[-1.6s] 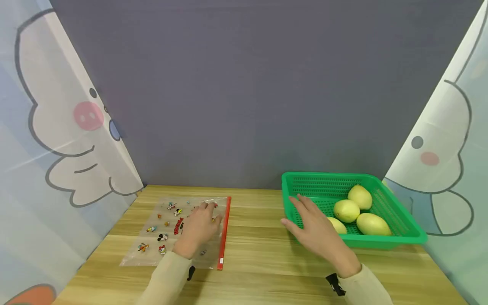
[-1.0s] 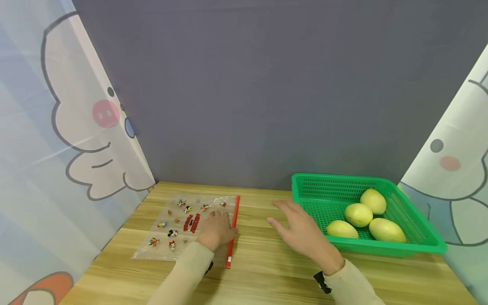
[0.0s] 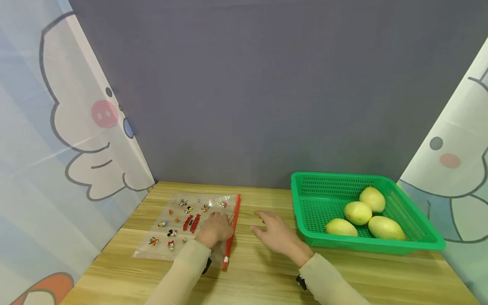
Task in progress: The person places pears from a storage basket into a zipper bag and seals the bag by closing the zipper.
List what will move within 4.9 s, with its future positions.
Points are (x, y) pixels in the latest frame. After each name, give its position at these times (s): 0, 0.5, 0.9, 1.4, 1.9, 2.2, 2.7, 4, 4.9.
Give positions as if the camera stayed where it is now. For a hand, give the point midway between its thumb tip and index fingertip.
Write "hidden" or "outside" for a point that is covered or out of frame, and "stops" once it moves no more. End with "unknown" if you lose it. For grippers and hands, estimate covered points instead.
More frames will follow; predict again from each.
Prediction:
clear zipper bag with red seal and cartoon print: (191, 230) (192, 229) (197, 228) (204, 228) (209, 227) (212, 227) (230, 226) (227, 216) (234, 221)
left hand: (227, 226) (226, 231) (230, 230) (237, 229) (241, 226) (243, 222) (236, 206) (200, 196) (218, 192)
right hand: (251, 223) (249, 226) (247, 229) (246, 231) (247, 231) (250, 231) (253, 227) (275, 206) (278, 205)

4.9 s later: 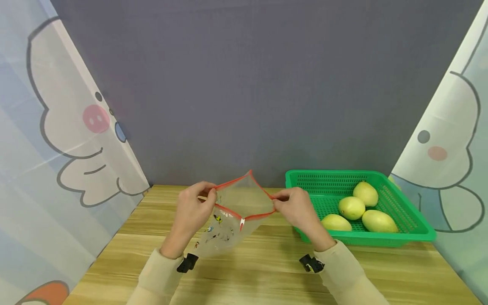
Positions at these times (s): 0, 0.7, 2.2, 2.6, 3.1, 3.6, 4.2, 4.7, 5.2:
clear zipper bag with red seal and cartoon print: (230, 220) (234, 226) (243, 225) (242, 225) (241, 227) stops
yellow pear: (336, 224) (336, 224) (336, 224) (329, 222) (329, 221) (328, 217) (326, 208) (321, 200) (312, 198)
left hand: (214, 192) (221, 198) (230, 198) stops
right hand: (273, 203) (273, 208) (319, 217) (325, 224) (325, 227) (324, 223) (320, 211) (316, 201) (306, 196)

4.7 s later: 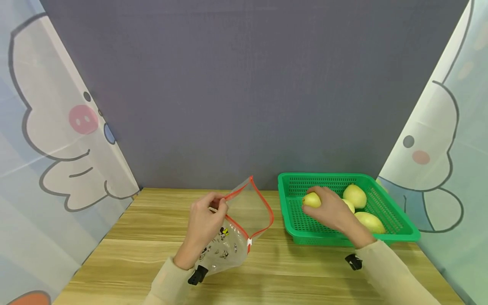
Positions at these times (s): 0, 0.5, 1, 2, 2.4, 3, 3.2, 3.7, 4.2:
yellow pear: (313, 202) (305, 200) (297, 201) (279, 206) (274, 208) (269, 210) stops
right hand: (308, 203) (298, 198) (288, 197) (269, 200) (264, 202) (260, 205) stops

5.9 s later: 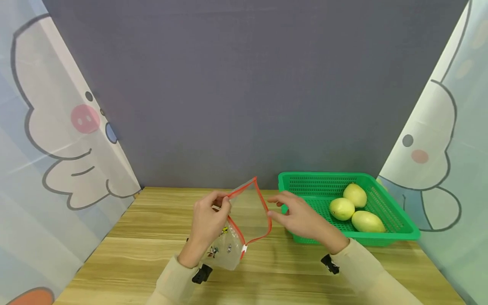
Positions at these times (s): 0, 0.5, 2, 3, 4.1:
large oval yellow pear: (368, 222) (368, 222) (368, 222) (368, 222) (359, 217)
right hand: (267, 210) (285, 209) (334, 196) (353, 209) (359, 218)

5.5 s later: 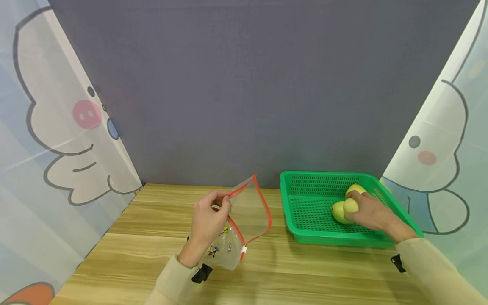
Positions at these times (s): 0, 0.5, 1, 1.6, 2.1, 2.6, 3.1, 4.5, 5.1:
large oval yellow pear: (354, 207) (345, 205) (334, 201) (321, 202) (308, 201) (298, 202) (287, 202) (262, 204) (261, 206)
right hand: (351, 211) (342, 207) (331, 202) (317, 201) (303, 200) (292, 201) (280, 201) (253, 206) (252, 207)

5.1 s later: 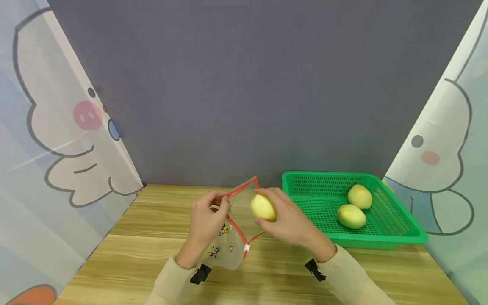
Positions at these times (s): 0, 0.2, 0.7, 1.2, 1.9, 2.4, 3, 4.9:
large oval yellow pear: (264, 208) (263, 209) (220, 253) stops
right hand: (255, 209) (255, 210) (259, 206) (273, 204) (297, 202) (313, 198) (327, 195) (340, 221)

